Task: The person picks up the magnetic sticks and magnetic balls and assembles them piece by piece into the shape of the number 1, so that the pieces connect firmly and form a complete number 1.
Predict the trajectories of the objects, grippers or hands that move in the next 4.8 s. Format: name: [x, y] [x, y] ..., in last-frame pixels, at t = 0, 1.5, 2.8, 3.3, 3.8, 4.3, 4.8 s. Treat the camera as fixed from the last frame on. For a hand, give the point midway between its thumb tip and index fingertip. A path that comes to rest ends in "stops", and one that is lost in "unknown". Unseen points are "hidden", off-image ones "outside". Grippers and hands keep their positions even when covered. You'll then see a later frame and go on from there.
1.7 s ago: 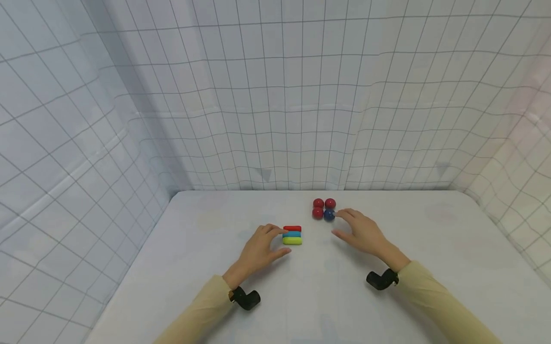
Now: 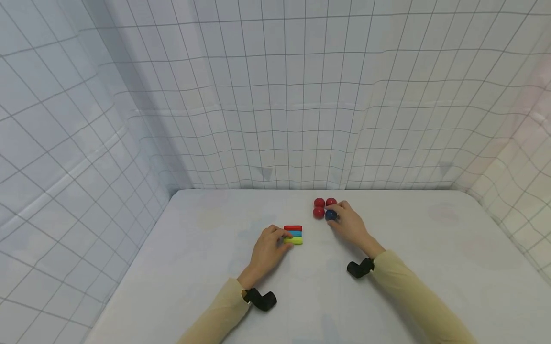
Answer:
yellow-green magnetic stick: [293, 241] [294, 242] hidden [301, 246] [307, 244] [312, 244] [315, 242]

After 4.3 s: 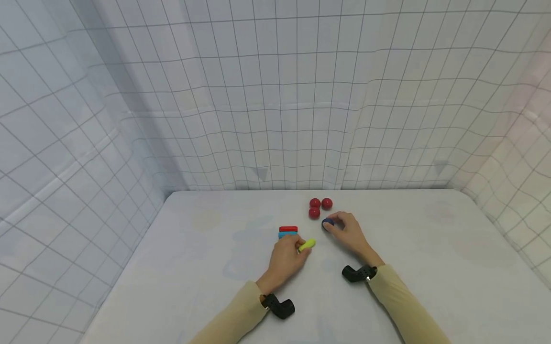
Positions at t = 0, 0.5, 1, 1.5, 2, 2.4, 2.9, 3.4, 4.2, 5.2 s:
yellow-green magnetic stick: [307, 245] [310, 243] [313, 240] [315, 239] [316, 239] [317, 237] [318, 235] [319, 235] [321, 235] [324, 235]
left hand: [300, 247] [302, 245] [304, 242] [306, 241] [308, 240] [309, 239] [310, 237] [311, 237] [314, 238] [316, 239]

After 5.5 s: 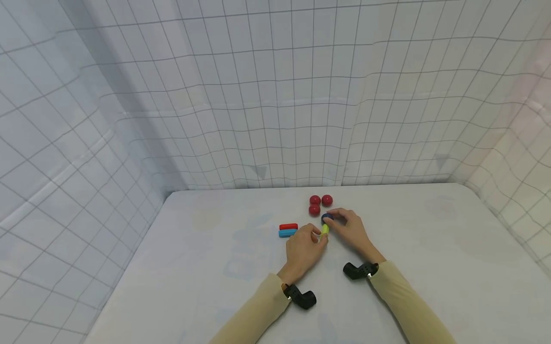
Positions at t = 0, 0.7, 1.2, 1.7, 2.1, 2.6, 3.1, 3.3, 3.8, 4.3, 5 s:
red magnetic ball: [314, 210] [314, 210] [314, 210] [314, 209] [314, 210] [312, 210] [312, 212] [312, 213] [311, 216] [310, 221] [310, 229]
left hand: [314, 235] [308, 216] [308, 206] [309, 207] [308, 208] [308, 208] [307, 210] [305, 211] [303, 213] [303, 219] [302, 229]

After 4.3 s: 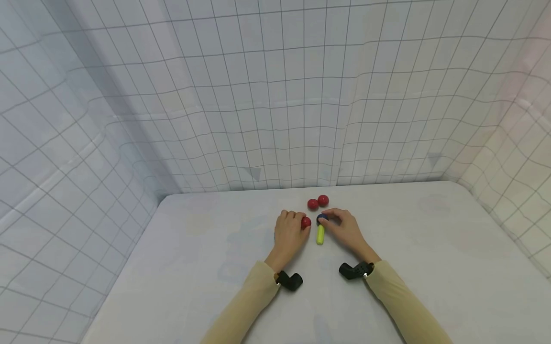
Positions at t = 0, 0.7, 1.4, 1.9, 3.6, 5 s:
red magnetic ball: [306, 222] [306, 230] [304, 241] [304, 247] [314, 250] [317, 248]
left hand: [298, 220] [297, 230] [296, 241] [297, 248] [306, 251] [309, 251]

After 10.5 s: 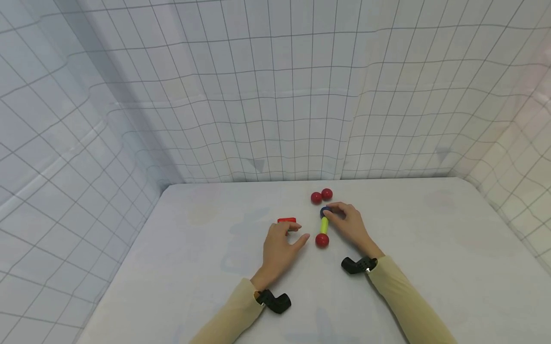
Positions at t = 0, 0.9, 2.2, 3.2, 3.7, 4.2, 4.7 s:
left hand: [295, 231] [279, 227] [281, 232] [282, 232] [307, 243] [314, 241] [317, 241]

